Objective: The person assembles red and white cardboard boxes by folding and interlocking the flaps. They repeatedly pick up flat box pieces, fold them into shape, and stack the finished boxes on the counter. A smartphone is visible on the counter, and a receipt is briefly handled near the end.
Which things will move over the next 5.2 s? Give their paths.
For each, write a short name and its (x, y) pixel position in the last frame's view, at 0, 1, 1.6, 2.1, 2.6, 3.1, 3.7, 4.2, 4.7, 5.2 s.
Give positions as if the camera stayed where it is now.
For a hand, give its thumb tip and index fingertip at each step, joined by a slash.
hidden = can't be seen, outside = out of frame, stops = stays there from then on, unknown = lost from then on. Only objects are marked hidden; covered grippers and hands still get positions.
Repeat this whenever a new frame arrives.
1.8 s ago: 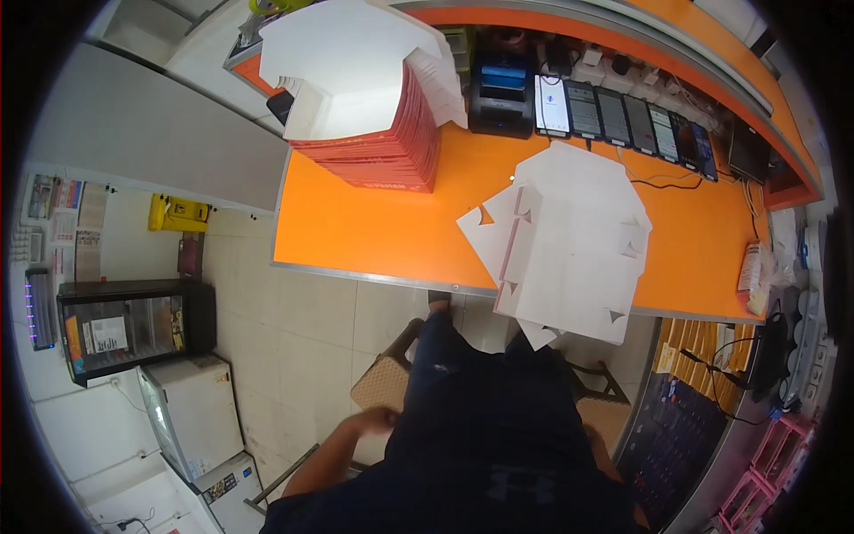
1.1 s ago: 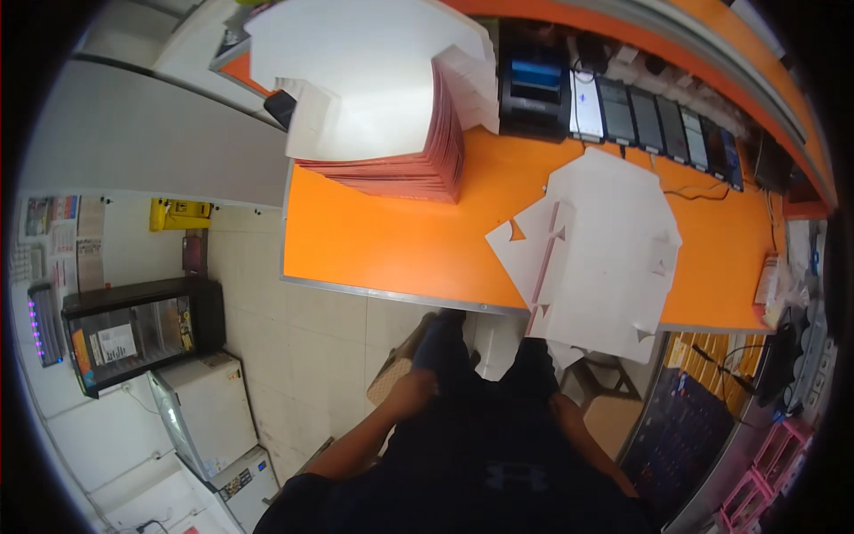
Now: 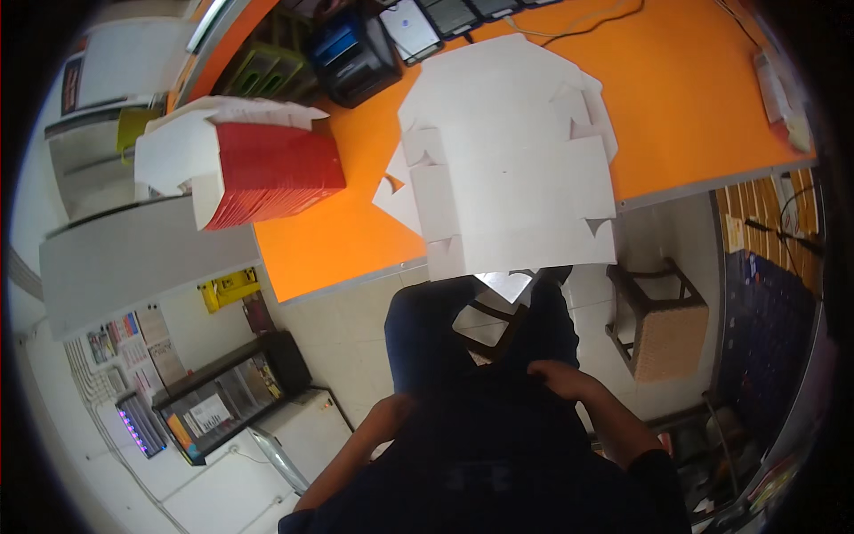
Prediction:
brown plastic stool: (486, 334) hidden (461, 290) (466, 292) (466, 314) (485, 304) hidden hidden hidden hidden
left hand: (413, 406)/(411, 402) (308, 264)/(296, 243) (316, 264)/(305, 242) (330, 246)/(313, 229) (327, 245)/(312, 227) (326, 258)/(308, 235) (352, 273)/(327, 240) (346, 273)/(324, 243) (239, 176)/(232, 166) (235, 174)/(241, 160)
right hand: (540, 385)/(526, 375) (447, 318)/(452, 318) (435, 291)/(444, 292) (452, 297)/(468, 292) (434, 336)/(448, 325) (452, 326)/(460, 307) (460, 319)/(459, 303) (355, 234)/(347, 228) (333, 149)/(337, 124) (335, 153)/(346, 122)

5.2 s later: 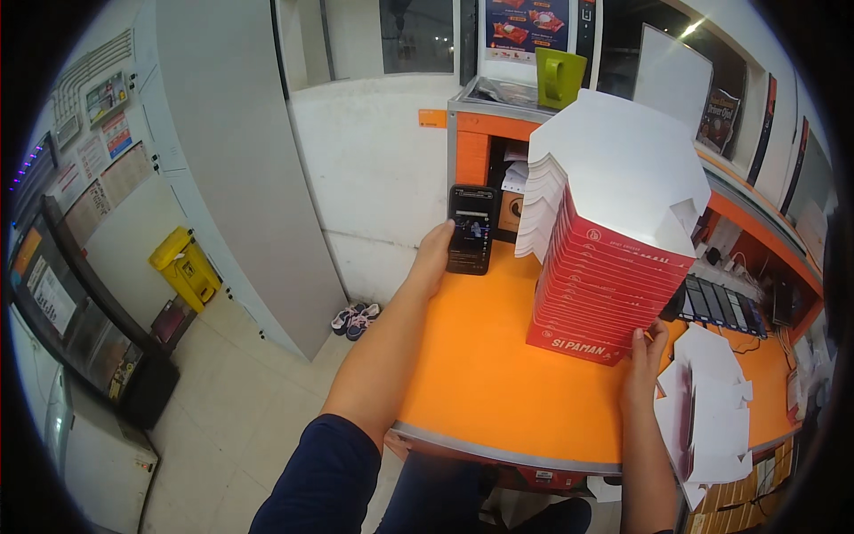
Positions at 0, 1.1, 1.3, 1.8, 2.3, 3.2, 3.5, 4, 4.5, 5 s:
left hand: (452, 225)/(467, 225) (459, 237)/(468, 228) (452, 226)/(466, 226) (544, 253)/(529, 241) (569, 314)/(548, 250) (567, 323)/(547, 251) (567, 324)/(547, 251) (566, 320)/(547, 248) outside/(509, 510) outside
right hand: (639, 329)/(648, 315) (608, 343)/(638, 313) (606, 344)/(638, 312) (610, 343)/(642, 310) (615, 342)/(645, 314) (703, 401)/(719, 375) (689, 414)/(694, 406) (710, 409)/(702, 419) (710, 412)/(703, 431) (712, 412)/(703, 429)

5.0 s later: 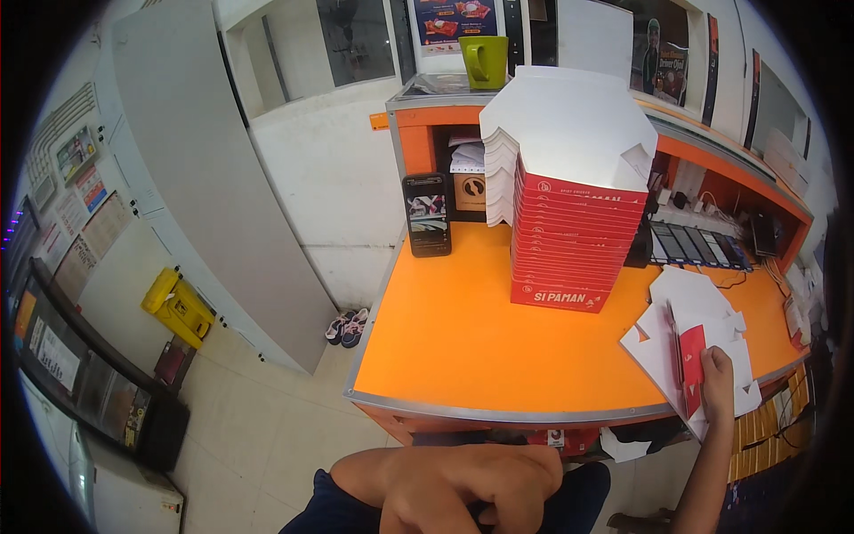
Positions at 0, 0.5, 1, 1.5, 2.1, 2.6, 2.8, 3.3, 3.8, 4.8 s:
red and white cardboard box: (705, 336) (706, 339) (783, 361) (564, 501) (555, 457) stops
left hand: outside outside (552, 469)/(559, 453) (520, 523)/(537, 508) (529, 471)/(542, 470) (522, 449)/(530, 455) (522, 443)/(531, 451) (535, 457)/(536, 449) (523, 435)/(524, 427) (529, 455)/(528, 444)
right hand: (706, 347)/(701, 366) (711, 346)/(705, 365) (779, 423)/(772, 414) (659, 514)/(654, 512) (546, 482)/(546, 482) (529, 465)/(525, 459) (526, 466)/(525, 459) (526, 485)/(527, 472) (499, 501)/(513, 490) (534, 474)/(539, 475)

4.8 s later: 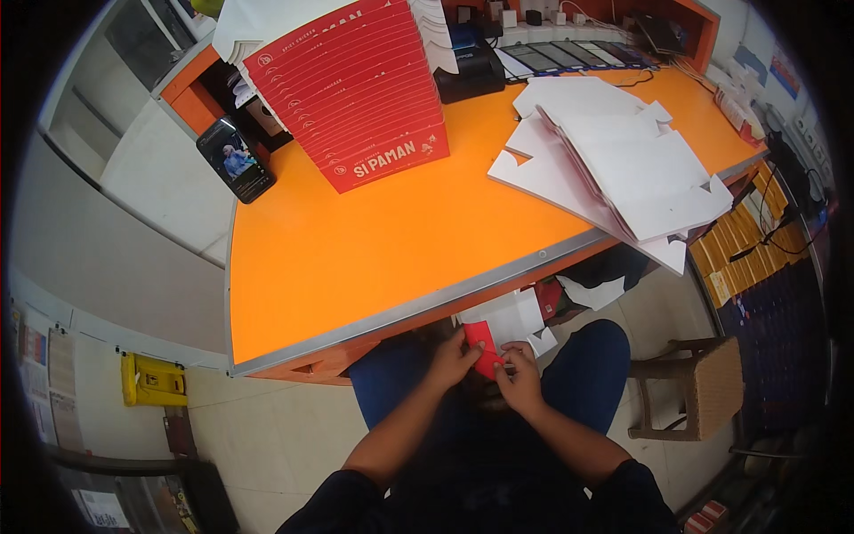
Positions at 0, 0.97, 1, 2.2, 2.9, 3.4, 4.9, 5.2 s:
left hand: (482, 343)/(478, 332) (488, 351)/(484, 337) (489, 351)/(485, 338) (485, 348)/(487, 337) (494, 352)/(492, 344) (496, 355)/(493, 350) (495, 357)/(488, 327) (490, 347)/(484, 322)
right hand: (497, 364)/(502, 362) (499, 365)/(501, 366) (498, 365)/(501, 366) (500, 355)/(504, 355) (501, 357)/(509, 357) (506, 350)/(514, 332) (520, 327)/(522, 333) (517, 334)/(523, 338)

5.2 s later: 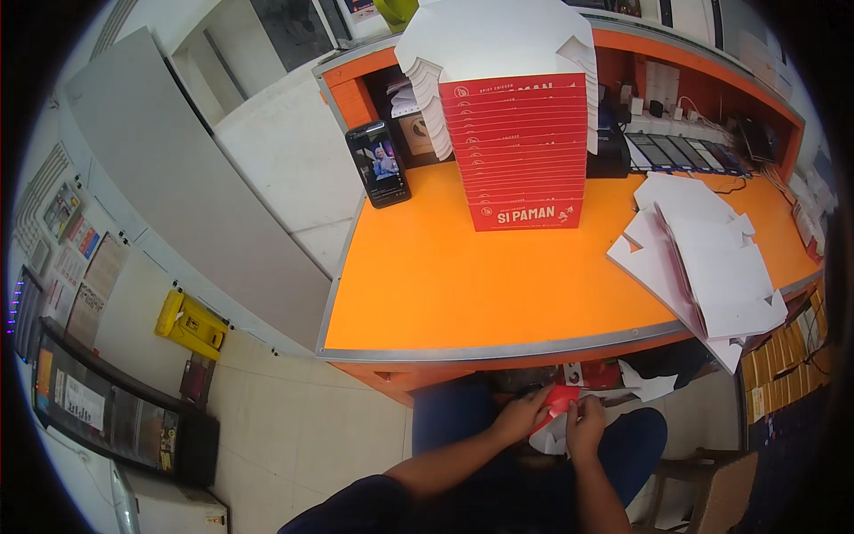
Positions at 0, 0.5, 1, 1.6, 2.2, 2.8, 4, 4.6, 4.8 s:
red and white cardboard box: (563, 407) (576, 408) (578, 397) (567, 388) (580, 388) (573, 391) (553, 408) (558, 409) (560, 408)
left hand: (548, 408)/(550, 383) (547, 404)/(550, 379) (553, 410)/(551, 375) (537, 385)/(528, 367) (539, 384)/(540, 372) (548, 404)/(548, 408) (560, 393)/(568, 386) (567, 403)/(575, 406) (571, 405)/(578, 407)
right hand: (576, 402)/(580, 407) (551, 410)/(558, 416) (558, 394)/(560, 399) (581, 396)/(586, 387) (608, 396)/(617, 383) (609, 400)/(614, 379) (567, 445)/(580, 421) (558, 447)/(571, 417) (562, 442)/(577, 412)

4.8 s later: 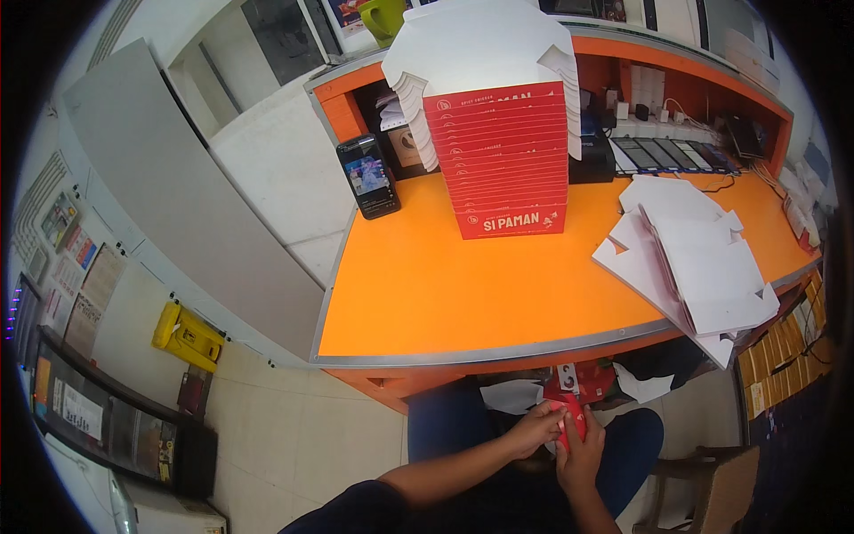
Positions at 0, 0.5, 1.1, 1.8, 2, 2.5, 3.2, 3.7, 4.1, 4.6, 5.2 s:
red and white cardboard box: (552, 411) (558, 406) (562, 432) (559, 426) (553, 433) (556, 423) (541, 423) (547, 417) (587, 439) (683, 315) (486, 14)
left hand: (564, 407)/(571, 410) (562, 419)/(572, 413) (552, 432)/(563, 423) (547, 437)/(560, 411) (546, 441)/(560, 413) (549, 413)/(554, 400) (563, 429)/(570, 426) (577, 458)/(589, 448) (582, 470)/(612, 445) (514, 452)/(532, 306) (423, 77)/(431, 64)
right hand: (556, 444)/(569, 414) (570, 440)/(586, 412) (582, 424)/(588, 411) (558, 441)/(564, 428) (552, 444)/(556, 431) (534, 453)/(559, 411) (566, 440)/(571, 420) (578, 466)/(608, 420) (598, 488)/(623, 439) (720, 477)/(755, 340) (572, 47)/(562, 29)

